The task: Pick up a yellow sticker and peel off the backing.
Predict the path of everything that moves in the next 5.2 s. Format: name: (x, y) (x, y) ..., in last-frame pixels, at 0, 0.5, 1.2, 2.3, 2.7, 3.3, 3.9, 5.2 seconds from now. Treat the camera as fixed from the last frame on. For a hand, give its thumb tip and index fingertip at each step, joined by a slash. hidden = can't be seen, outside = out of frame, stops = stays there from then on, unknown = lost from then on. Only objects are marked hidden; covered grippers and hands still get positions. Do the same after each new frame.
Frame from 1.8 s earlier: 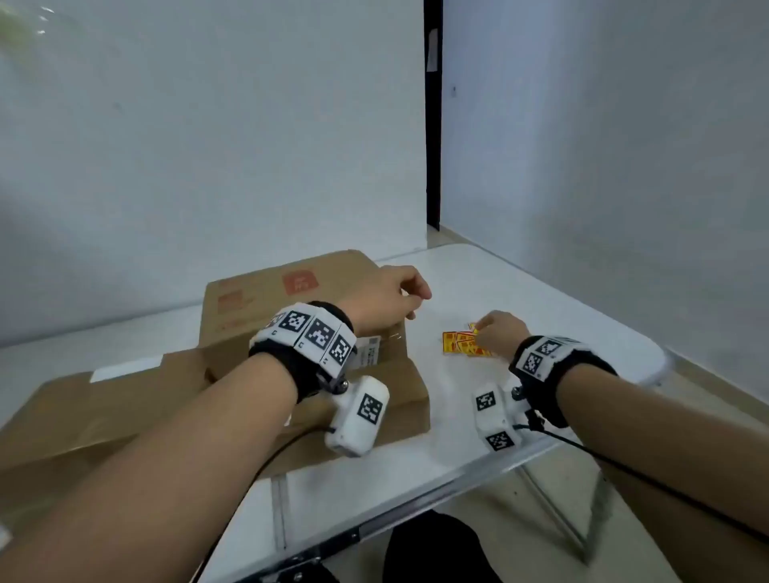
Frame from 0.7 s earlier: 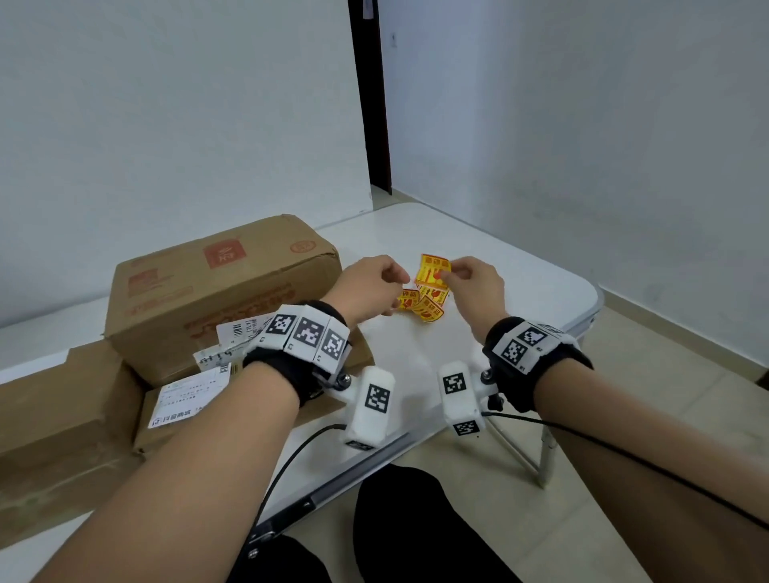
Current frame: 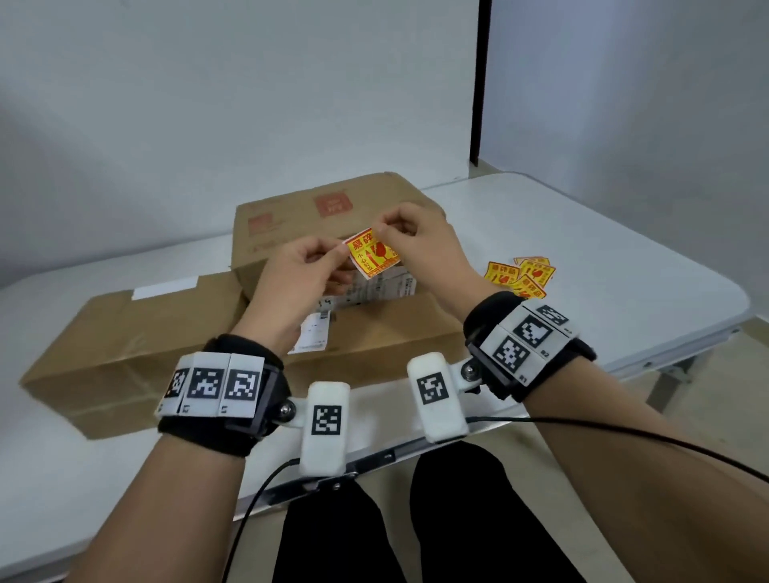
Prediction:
yellow and red sticker: (371, 252) (376, 279) (378, 288) (365, 266) (368, 273) (373, 277) (376, 279) (379, 270)
left hand: (343, 248)/(353, 248) (354, 272)/(367, 274) (355, 281)/(364, 283) (364, 275)/(368, 277) (364, 272)/(369, 278) (372, 275)/(376, 284) (375, 274)/(377, 287) (376, 275)/(384, 278)
right hand: (377, 224)/(376, 230) (369, 247)/(362, 251) (362, 258)/(356, 259) (373, 264)/(366, 267) (369, 271)/(371, 273) (382, 277)/(376, 283) (375, 273)/(377, 281) (388, 269)/(385, 275)

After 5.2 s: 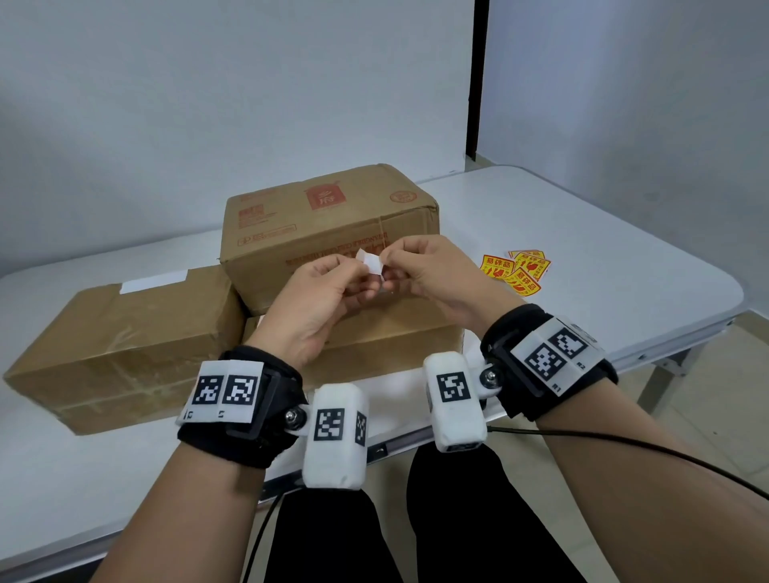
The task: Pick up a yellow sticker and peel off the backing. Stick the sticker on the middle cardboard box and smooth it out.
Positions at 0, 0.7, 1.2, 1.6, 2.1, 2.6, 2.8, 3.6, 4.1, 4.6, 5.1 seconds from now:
yellow and red sticker: (371, 262) (372, 265) (371, 272) (368, 273) (367, 262) (375, 276) (372, 266) (388, 250) (478, 222) (498, 237) (369, 238)
white sticker backing paper: hidden hidden hidden hidden hidden hidden hidden (348, 249) (392, 216) hidden hidden
left hand: (368, 267)/(377, 270) (369, 270)/(373, 273) (363, 278)/(362, 279) (365, 254)/(370, 265) (357, 256)/(366, 264) (368, 269)/(368, 274) (356, 262)/(360, 266) (328, 247)/(326, 249) (392, 215)/(391, 219) (484, 249)/(486, 224) (355, 231)/(362, 226)
right hand: (381, 261)/(378, 267) (382, 257)/(376, 269) (369, 266)/(372, 273) (368, 262)/(371, 270) (375, 255)/(368, 262) (369, 257)/(373, 265) (374, 249)/(381, 258) (401, 241)/(407, 244) (494, 216)/(496, 223) (512, 224)/(511, 233) (400, 225)/(391, 219)

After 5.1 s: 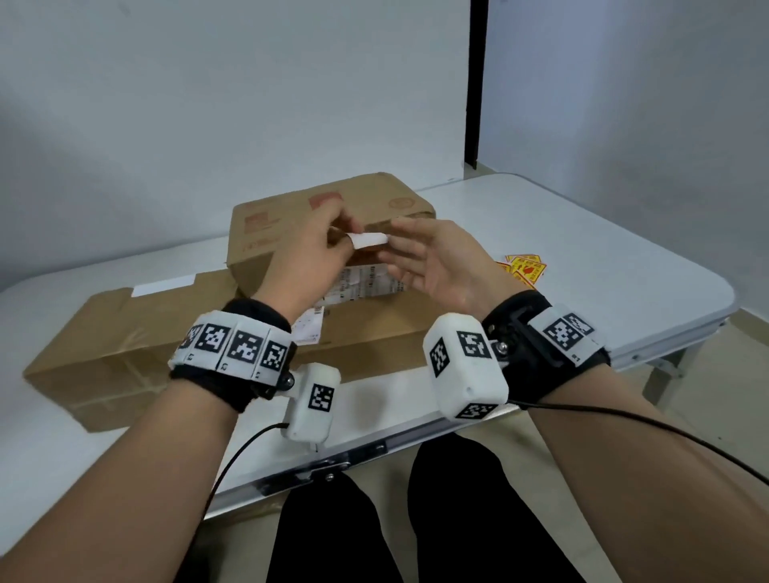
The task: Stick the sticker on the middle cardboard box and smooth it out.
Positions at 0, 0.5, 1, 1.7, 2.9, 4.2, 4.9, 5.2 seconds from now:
yellow and red sticker: (368, 242) (341, 286) (343, 305) (349, 316) (355, 321) (355, 316) (351, 319) (350, 310)
left hand: (354, 236)/(361, 231) (336, 285)/(331, 279) (331, 313)/(335, 297) (336, 330)/(345, 321) (356, 346)/(349, 328) (336, 344)/(350, 326) (336, 349)/(322, 339) (342, 336)/(322, 327)
right hand: (397, 229)/(388, 224) (348, 275)/(349, 278) (346, 295)/(345, 294) (351, 303)/(347, 303) (360, 294)/(358, 297) (356, 299)/(358, 297) (363, 330)/(355, 306) (361, 333)/(347, 312)

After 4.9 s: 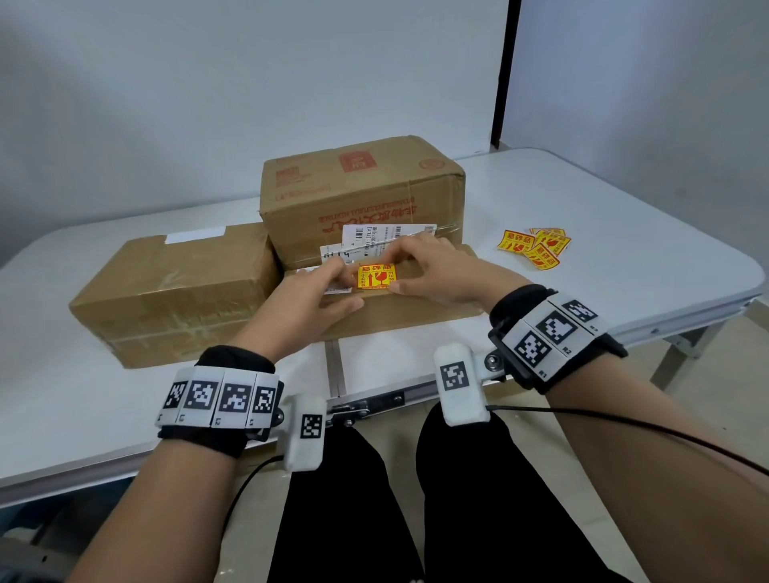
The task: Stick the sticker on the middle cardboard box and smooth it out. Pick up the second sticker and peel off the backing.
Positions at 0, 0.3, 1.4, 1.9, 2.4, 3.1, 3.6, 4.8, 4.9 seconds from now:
yellow and red sticker: hidden hidden hidden hidden hidden (554, 234) (496, 184) (438, 219) (437, 215)
left hand: (362, 303)/(349, 292) (368, 290)/(349, 281) (363, 289)/(374, 268) (364, 291)/(373, 272) (432, 189)/(427, 205) (520, 143)/(525, 159) (478, 167)/(482, 155) (415, 202)/(419, 205) (415, 200)/(420, 202)
right hand: (388, 286)/(381, 264) (387, 289)/(372, 270) (420, 275)/(394, 275) (371, 272)/(370, 248) (529, 187)/(508, 191) (578, 230)/(564, 229) (518, 172)/(510, 148) (427, 194)/(423, 186) (433, 194)/(435, 183)

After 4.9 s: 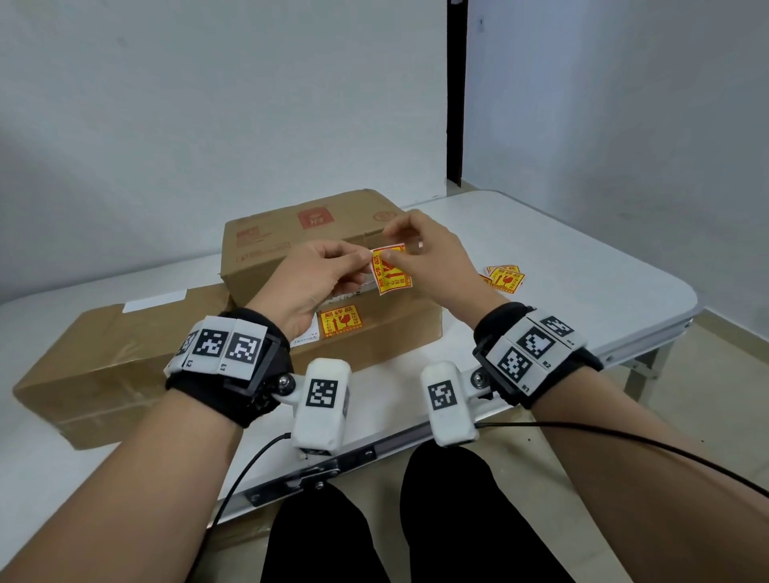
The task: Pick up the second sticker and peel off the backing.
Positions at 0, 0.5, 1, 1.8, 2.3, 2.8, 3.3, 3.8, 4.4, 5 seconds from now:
yellow and red sticker: (390, 268) (384, 272) (384, 249) (391, 269) (383, 256) (394, 264) (396, 267) (393, 258) (406, 272) (410, 274)
left hand: (368, 255)/(374, 256) (380, 253)/(387, 260) (376, 253)/(383, 259) (356, 240)/(364, 257) (377, 257)/(380, 268) (380, 262)/(384, 274) (390, 263)/(390, 279) (389, 266)/(391, 273) (386, 273)/(386, 280) (377, 263)/(377, 267)
right hand: (385, 248)/(386, 239) (382, 244)/(390, 269) (386, 242)/(393, 261) (397, 251)/(393, 262) (384, 236)/(381, 269) (387, 265)/(387, 275) (392, 267)/(392, 278) (388, 258)/(391, 275) (402, 275)/(402, 284) (413, 277)/(418, 285)

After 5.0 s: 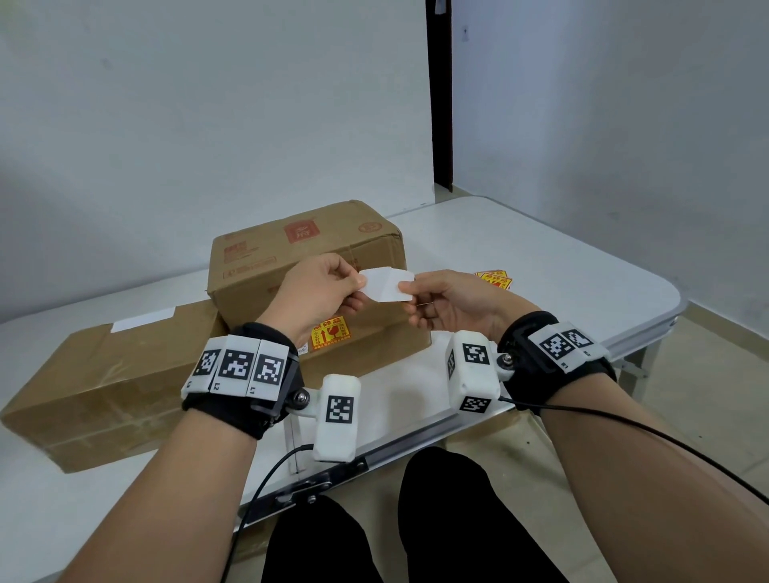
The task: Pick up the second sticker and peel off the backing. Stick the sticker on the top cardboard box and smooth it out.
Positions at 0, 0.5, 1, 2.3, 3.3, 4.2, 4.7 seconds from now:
yellow and red sticker: (395, 284) (408, 280) (424, 275) (499, 266) (339, 211) (280, 202) (288, 206)
white sticker backing paper: (375, 284) (379, 279) (392, 275) hidden hidden hidden hidden
left hand: (362, 274)/(362, 279) (364, 273)/(365, 275) (376, 266)/(376, 272) (422, 249)/(417, 242) (322, 200)/(325, 198) (281, 221)/(269, 193) (282, 218)/(272, 193)
right hand: (399, 287)/(404, 295) (415, 280)/(420, 288) (428, 274)/(441, 281) (501, 261)/(520, 273) (354, 199)/(344, 227) (305, 212)/(301, 210) (319, 208)/(310, 208)

